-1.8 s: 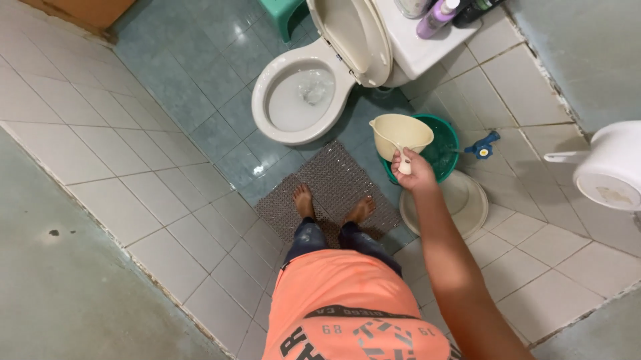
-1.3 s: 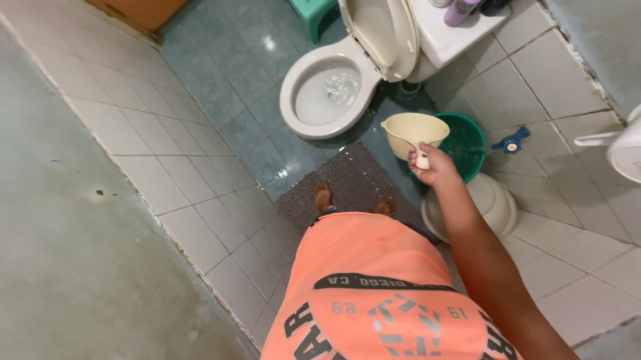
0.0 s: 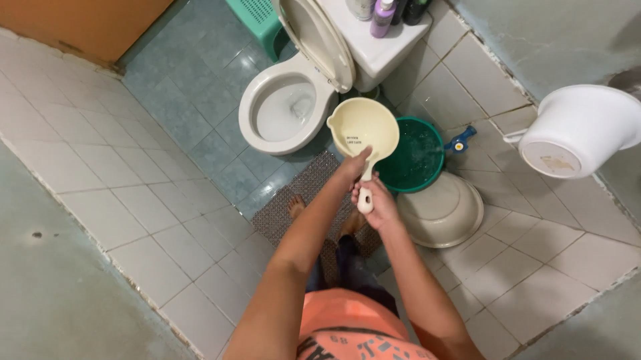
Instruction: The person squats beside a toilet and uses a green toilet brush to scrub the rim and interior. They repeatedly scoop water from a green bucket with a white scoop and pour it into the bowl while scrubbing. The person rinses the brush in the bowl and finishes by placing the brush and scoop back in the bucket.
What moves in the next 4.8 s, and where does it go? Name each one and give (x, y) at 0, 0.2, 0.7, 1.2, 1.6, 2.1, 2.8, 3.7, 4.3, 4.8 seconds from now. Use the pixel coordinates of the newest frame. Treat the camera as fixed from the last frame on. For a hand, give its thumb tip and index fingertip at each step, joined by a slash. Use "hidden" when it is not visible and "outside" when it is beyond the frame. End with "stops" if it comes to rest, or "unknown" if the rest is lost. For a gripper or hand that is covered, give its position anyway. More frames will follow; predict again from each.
cream plastic water scoop: (364, 135) (375, 146) (405, 150) (409, 144) (395, 152) stops
green toilet brush: hidden hidden hidden hidden (359, 93) (359, 93) (359, 93) (368, 106) (357, 124) (337, 99)
left hand: (377, 145)/(364, 158) (359, 155)/(355, 164) (341, 167)/(342, 173) (368, 153)/(361, 129) (381, 140)/(374, 121) (372, 143)/(377, 123) (378, 91)/(361, 86) (372, 97)/(372, 98) (352, 139)/(348, 132) (331, 103)/(333, 104)
right hand: (359, 180)/(361, 178) (364, 181)/(367, 178) (382, 176)/(396, 168) (406, 179)/(411, 164) (409, 159)/(415, 158) (420, 151)/(437, 151) (398, 154)/(415, 148) (417, 157)/(424, 150) (420, 156)/(422, 157) (418, 163)/(413, 166)

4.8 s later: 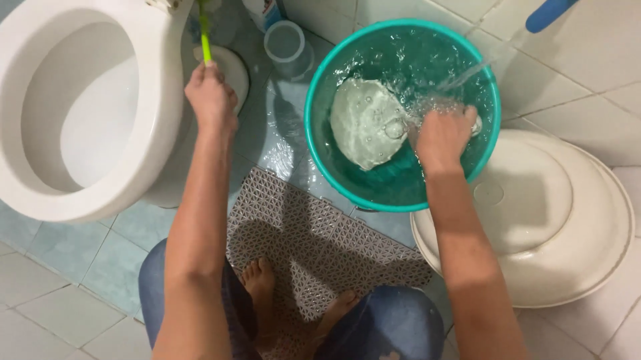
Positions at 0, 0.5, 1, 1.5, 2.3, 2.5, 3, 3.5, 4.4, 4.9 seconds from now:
cream plastic water scoop: (375, 123) (376, 126) (378, 128) (373, 125) (381, 130) (374, 130) (347, 138) stops
green toilet brush: (205, 42) (209, 57) (216, 56) (215, 60) (263, 90) (267, 84) (282, 105) (247, 118) (214, 115) (221, 133)
left hand: (209, 64)/(214, 65) (224, 99)/(231, 94) (235, 93)/(234, 83) (233, 86)/(242, 78) (280, 133)/(286, 133) (293, 131)/(291, 127) (299, 145)/(307, 151) (275, 154)/(283, 148) (245, 187)/(244, 170) (219, 154)/(222, 149)
right hand: (435, 132)/(427, 143) (440, 120)/(434, 133) (442, 121)/(441, 131) (443, 125)/(437, 135) (438, 119)/(434, 121) (426, 118)/(424, 121) outside outside (241, 157)/(242, 145) (227, 98)/(230, 92)

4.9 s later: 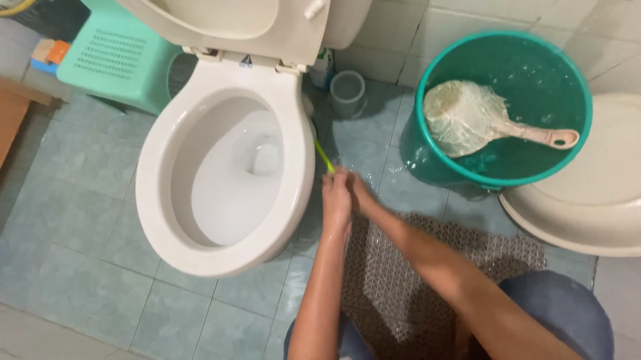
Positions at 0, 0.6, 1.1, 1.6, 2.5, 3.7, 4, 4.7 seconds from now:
green toilet brush: (324, 156) (341, 83) (326, 93) (324, 70) (331, 69) (329, 83) (317, 118) (290, 122)
left hand: (345, 165)/(328, 169) (342, 156)/(337, 166) (340, 153)/(346, 155) (336, 157)/(346, 164) (335, 155)/(346, 157) (335, 157)/(338, 160) (333, 175)/(333, 166) (326, 121)/(302, 85)
right hand: (312, 130)/(310, 127) (342, 101)/(331, 97) (329, 108)/(312, 105) (324, 75)/(309, 73) (332, 70)/(315, 68) (328, 90)/(315, 92) (325, 140)/(320, 136) (305, 169)/(299, 155)

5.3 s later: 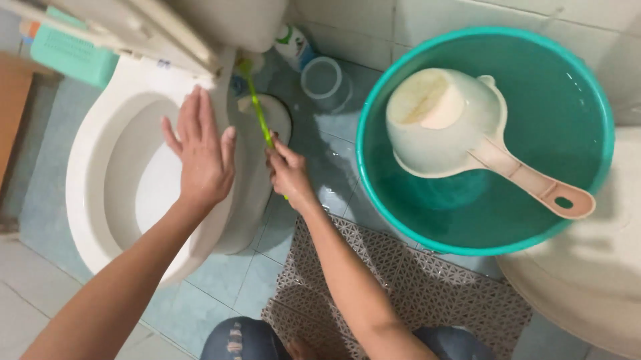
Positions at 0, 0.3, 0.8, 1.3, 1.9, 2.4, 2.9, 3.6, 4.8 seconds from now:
green toilet brush: (259, 115) (251, 141) (256, 110) (256, 151) (259, 113) (250, 120) (244, 147) (262, 169) (287, 178)
left hand: (231, 129)/(207, 92) (225, 129)/(199, 95) (227, 129)/(204, 95) (224, 124)/(200, 93) (225, 128)/(195, 97) (225, 129)/(199, 97) (225, 131)/(206, 101) (226, 126)/(215, 104) (241, 122)/(234, 99)
right hand: (269, 148)/(268, 133) (265, 184)/(264, 170) (268, 153)/(272, 135) (267, 193)/(270, 177) (266, 142)/(265, 128) (253, 145)/(254, 134) (245, 180)/(248, 161) (262, 188)/(268, 165) (288, 187)/(296, 178)

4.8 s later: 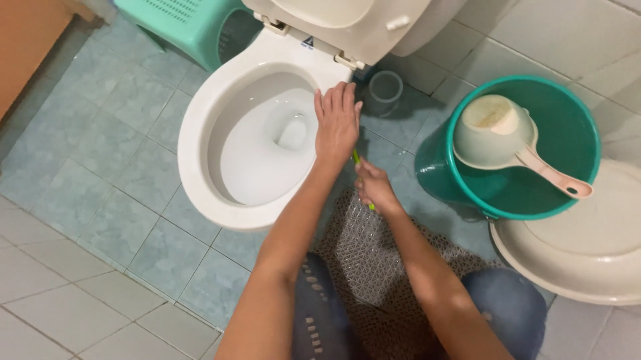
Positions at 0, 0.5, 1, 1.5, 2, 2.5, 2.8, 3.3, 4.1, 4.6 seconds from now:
cream plastic water scoop: (501, 138) (501, 138) (501, 140) (526, 145) (585, 131) (397, 145) (415, 109) (364, 127) (370, 116) (391, 98)
green toilet brush: (356, 158) (361, 117) (360, 203) (367, 209) (361, 207) (343, 229) (338, 244) (348, 235) (349, 233) (356, 224)
left hand: (359, 102)/(354, 84) (393, 155)/(379, 137) (371, 206)/(368, 202) (381, 215)/(368, 205) (374, 214)/(356, 203) (354, 242)/(338, 228) (349, 259)/(334, 245) (358, 247)/(343, 232) (361, 243)/(347, 230) (364, 234)/(353, 226)
right hand: (360, 164)/(359, 161) (373, 180)/(368, 161) (498, 179)/(516, 128) (536, 162)/(531, 178) (612, 179)/(585, 174) (403, 155)/(405, 158) (413, 131)/(410, 140) (362, 128)/(360, 132) (363, 153)/(360, 152) (384, 145)/(398, 116)

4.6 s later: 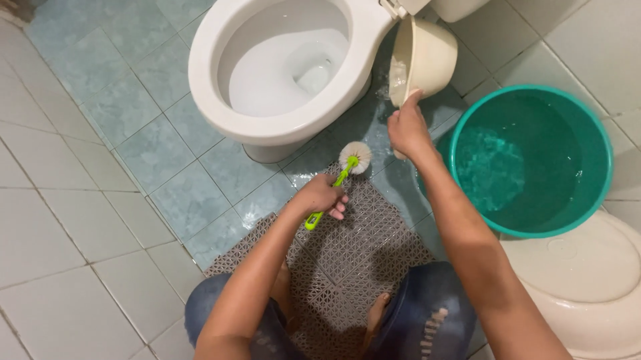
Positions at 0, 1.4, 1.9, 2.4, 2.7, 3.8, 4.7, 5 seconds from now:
cream plastic water scoop: (421, 66) (547, 120) (334, 47) (353, 34) (305, 43) (414, 88) (315, 50) (337, 44)
green toilet brush: (340, 180) (246, 104) (229, 57) (289, 103) (221, 94) (320, 46) (233, 58) (218, 105)
left hand: (342, 190)/(337, 183) (244, 138)/(243, 140) (218, 75)/(229, 78) (277, 104)/(284, 111) (228, 101)/(223, 103) (308, 69)/(315, 67) (234, 70)/(233, 73) (223, 117)/(225, 118)
right hand: (396, 113)/(421, 91) (594, 178)/(576, 175) (375, 77)/(367, 76) (379, 89)/(367, 91) (330, 89)/(319, 80) (441, 139)/(435, 117) (336, 104)/(326, 71) (353, 110)/(349, 68)

